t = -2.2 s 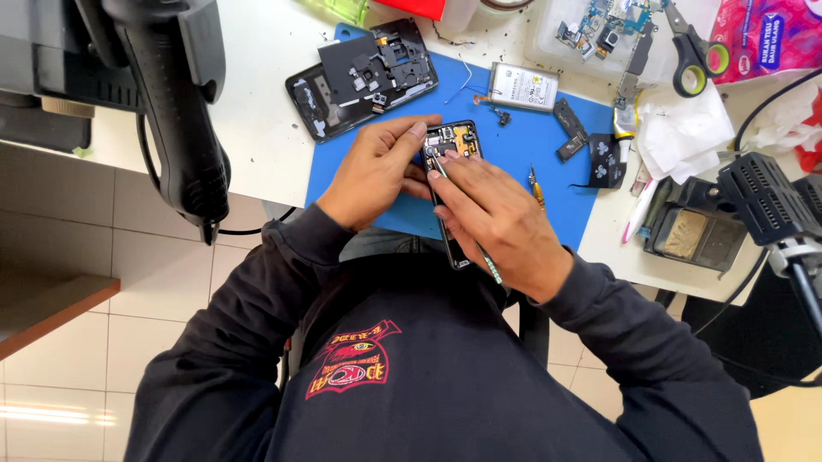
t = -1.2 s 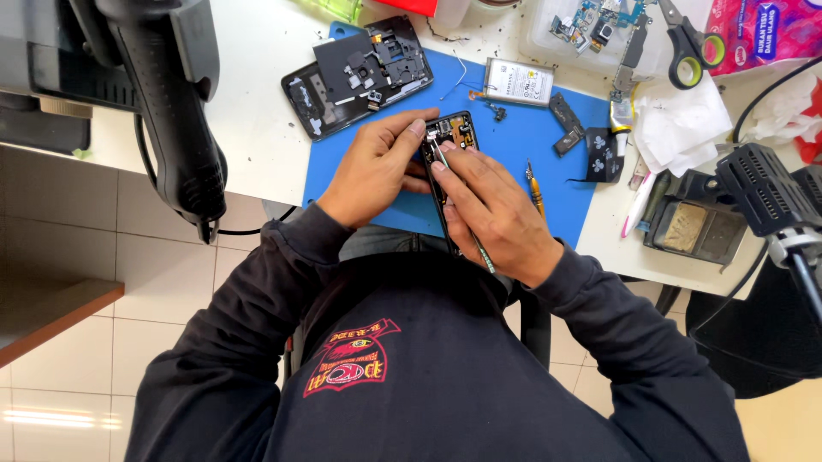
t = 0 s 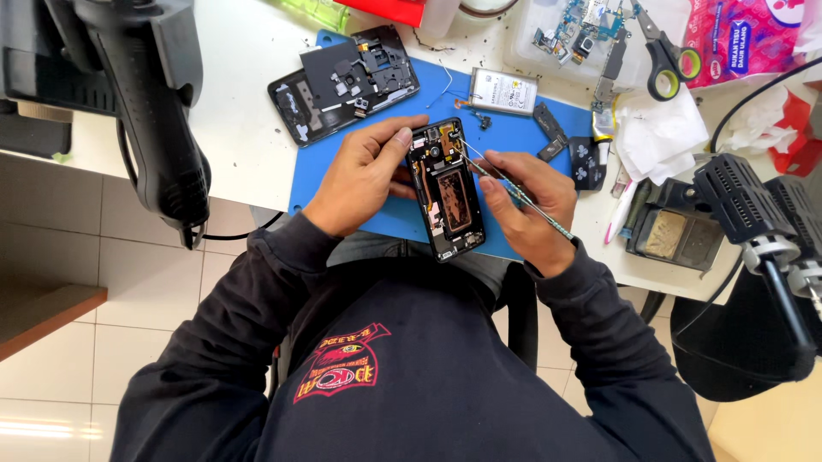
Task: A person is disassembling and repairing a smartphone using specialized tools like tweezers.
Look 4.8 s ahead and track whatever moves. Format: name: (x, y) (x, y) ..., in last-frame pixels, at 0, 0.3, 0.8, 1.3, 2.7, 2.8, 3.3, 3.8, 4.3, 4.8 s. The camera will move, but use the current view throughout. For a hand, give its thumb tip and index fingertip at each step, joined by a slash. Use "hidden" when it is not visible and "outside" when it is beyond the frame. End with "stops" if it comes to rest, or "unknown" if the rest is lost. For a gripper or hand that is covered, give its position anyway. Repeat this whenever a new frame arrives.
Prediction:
opened black smartphone frame: (447, 189) (448, 188) (447, 188) (441, 192) (455, 164) (455, 161) (453, 159) (453, 153) (456, 138) (460, 126)
green-handled metal tweezers: (519, 193) (496, 195) (497, 191) (513, 135) (533, 180) (531, 178) (526, 171) (531, 168) (548, 167) (561, 158)
tiny dark phone sensor module: hidden (435, 152) (435, 152) (452, 92) (441, 81) stops
left hand: (405, 133)/(430, 121) (403, 133)/(428, 119) (404, 132)/(429, 120) (397, 135)/(422, 123) (410, 113)/(433, 95) (411, 112)/(432, 90) (409, 106)/(423, 82) (407, 110)/(421, 84) (399, 107)/(414, 79) (384, 101)/(400, 68)
right hand: (486, 177)/(492, 156) (461, 184)/(468, 162) (465, 179)/(469, 166) (479, 113)/(484, 103) (492, 170)/(499, 150) (496, 164)/(502, 145) (491, 158)/(500, 132) (497, 156)/(505, 130) (519, 154)/(525, 127) (527, 178)/(540, 121)

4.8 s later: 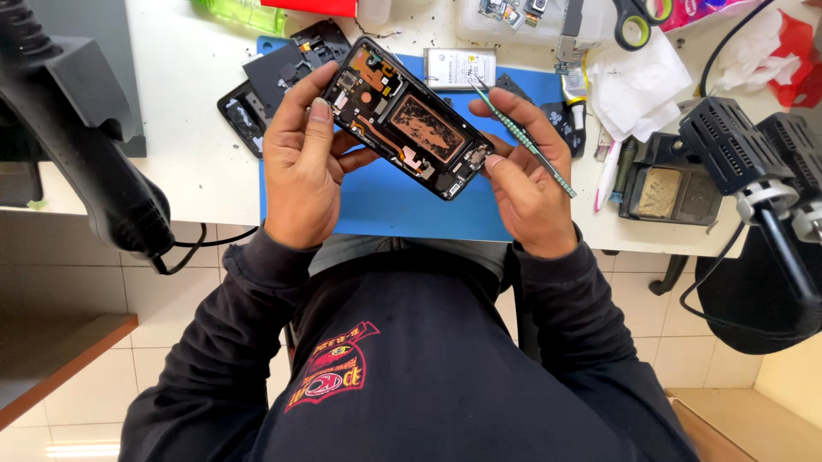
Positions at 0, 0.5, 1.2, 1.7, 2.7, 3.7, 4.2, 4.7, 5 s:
opened black smartphone frame: (410, 118) (414, 120) (419, 121) (427, 124) (423, 136) (460, 147) (411, 161) (393, 176) (399, 178)
green-handled metal tweezers: (521, 135) (529, 137) (527, 134) (537, 127) (532, 170) (512, 147) (519, 160) (487, 177) (476, 180)
left hand: (324, 105)/(336, 68) (330, 105)/(336, 71) (336, 108)/(345, 76) (342, 122)/(351, 89) (352, 108)/(349, 84) (472, 213)/(461, 83) (394, 141)/(408, 55) (347, 103)/(408, 71) (368, 110)/(413, 70)
right hand: (491, 160)/(493, 99) (495, 162)/(501, 100) (501, 157)/(503, 98) (506, 151)/(515, 90) (500, 172)/(512, 121) (478, 155)/(471, 106) (500, 136)/(485, 107) (462, 154)/(454, 124) (447, 159)/(436, 136)

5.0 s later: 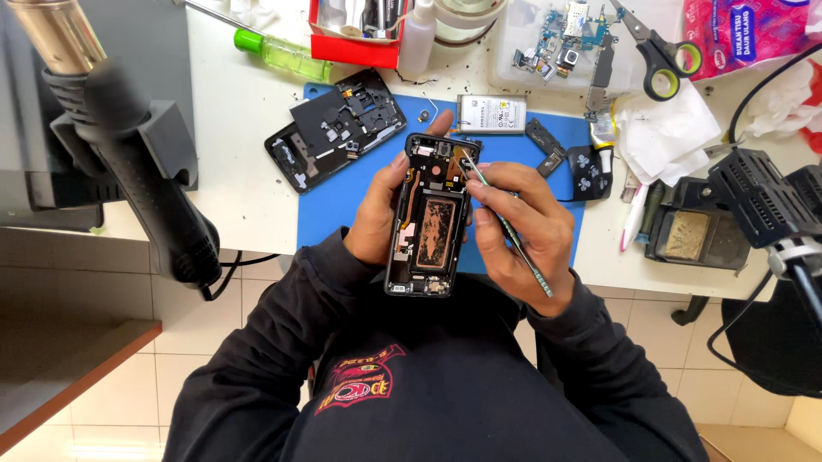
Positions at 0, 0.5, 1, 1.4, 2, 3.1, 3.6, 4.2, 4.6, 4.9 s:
opened black smartphone frame: (430, 216) (431, 214) (431, 215) (433, 215) (448, 209) (462, 173) (462, 176) (433, 220) (426, 225) (425, 221)
green-handled metal tweezers: (507, 227) (487, 228) (490, 228) (495, 228) (511, 217) (503, 235) (501, 237) (546, 216) (561, 202) (562, 196)
left hand: (405, 154)/(447, 114) (403, 162)/(441, 119) (403, 164)/(442, 120) (406, 164)/(444, 120) (420, 168)/(447, 119) (457, 199)/(455, 126) (447, 192)/(453, 127) (407, 157)/(455, 125) (423, 156)/(477, 147) (428, 153)/(480, 149)
right hand: (481, 206)/(471, 184) (463, 209)/(453, 189) (464, 210)/(455, 190) (468, 209)/(459, 189) (485, 199)/(474, 178) (484, 203)/(471, 187) (482, 213)/(474, 191) (509, 193)/(509, 176) (521, 183)/(515, 171) (522, 179)/(516, 168)

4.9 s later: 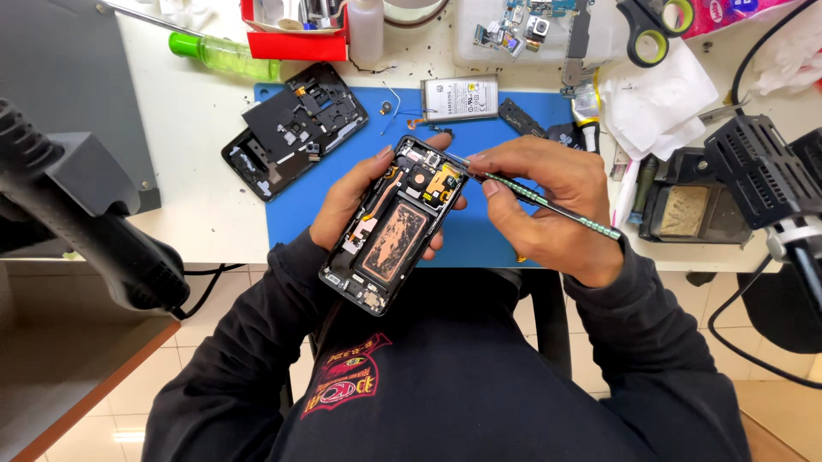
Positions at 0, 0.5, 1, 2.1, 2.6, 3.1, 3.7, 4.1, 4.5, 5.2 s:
opened black smartphone frame: (394, 226) (400, 228) (407, 234) (402, 249) (402, 248) (406, 248) (414, 256) stops
green-handled metal tweezers: (530, 195) (532, 201) (524, 214) (531, 234) (530, 236) (529, 232) (541, 239) (540, 235) (538, 236) (547, 246)
small square camera module: hidden hidden hidden (439, 184) (437, 182) (442, 182) (454, 190) (453, 186) (453, 188) (454, 198)
left hand: (387, 154)/(448, 142) (390, 161)/(451, 144) (405, 174)/(451, 146) (395, 181)/(456, 155) (394, 181)/(454, 156) (398, 180)/(459, 156) (410, 188)/(470, 160) (408, 184)/(471, 158) (411, 187)/(473, 161) (409, 191)/(475, 163)
right hand: (487, 179)/(478, 168) (489, 183)/(480, 176) (488, 194)/(472, 192) (487, 222)/(478, 205) (486, 223)/(480, 210) (492, 221)/(487, 207) (494, 227)/(490, 214) (498, 226)/(495, 214) (498, 227)/(495, 215) (504, 237)/(501, 224)

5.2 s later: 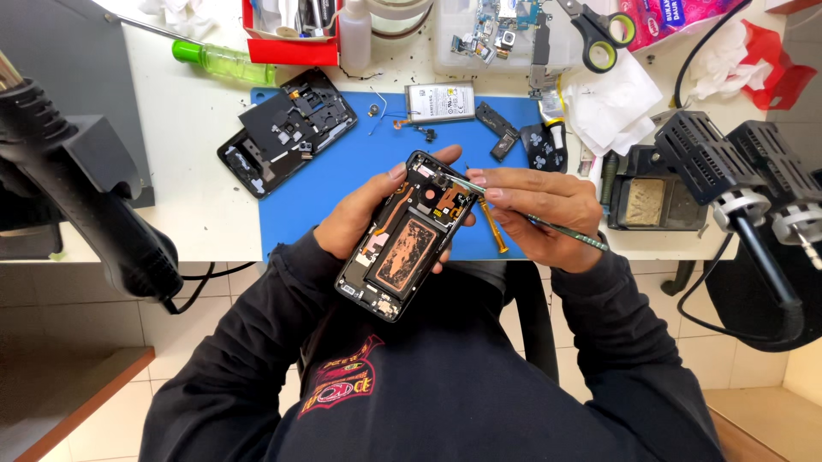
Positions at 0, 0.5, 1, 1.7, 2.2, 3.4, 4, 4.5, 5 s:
opened black smartphone frame: (407, 236) (404, 234) (401, 229) (402, 228) (395, 213) (338, 211) (328, 210) (334, 206) (369, 192)
green-handled metal tweezers: (527, 216) (517, 216) (508, 226) (515, 228) (474, 217) (433, 116) (364, 113) (380, 86) (519, 59)
small square camera module: (441, 178) (436, 181) (429, 188) (431, 181) hidden hidden hidden (374, 105) (374, 105)
left hand: (400, 168)/(458, 149) (394, 173)/(454, 151) (384, 167)/(449, 148) (386, 164)/(449, 143) (381, 162)/(421, 121) (307, 162)/(351, 127) (287, 159)/(338, 125) (285, 152)/(334, 116) (324, 139)/(370, 110)
right hand: (488, 210)/(484, 197) (480, 219)/(479, 202) (473, 226)/(470, 218) (482, 238)/(476, 227) (418, 199)/(429, 154) (398, 109)/(403, 102) (367, 99)/(357, 100) (376, 98)/(364, 89) (521, 60)/(494, 48)

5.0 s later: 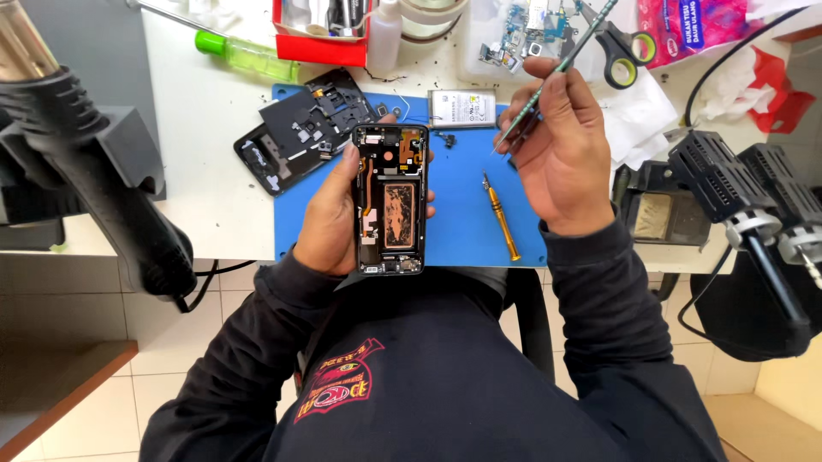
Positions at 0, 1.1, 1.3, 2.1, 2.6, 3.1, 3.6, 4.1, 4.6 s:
opened black smartphone frame: (390, 200) (416, 211) (418, 210) (427, 207) (427, 207) (434, 202) (435, 196) stops
green-handled metal tweezers: (552, 80) (565, 106) (565, 104) (579, 102) (580, 123) (578, 141) (567, 175) (524, 193) (517, 194)
left hand: (351, 146)/(395, 118) (384, 157)/(423, 131) (387, 157)/(426, 127) (397, 152)/(435, 126) (400, 153)/(436, 127) (409, 149)/(445, 126) (406, 140)/(463, 151) (403, 140)/(445, 122) (400, 140)/(456, 140)
right hand: (556, 82)/(527, 67) (559, 109)/(545, 108) (562, 107)/(548, 109) (576, 110)/(563, 97) (574, 123)/(568, 118) (547, 148)/(552, 137) (525, 170)/(545, 163) (483, 171)/(496, 172) (476, 170)/(486, 172)

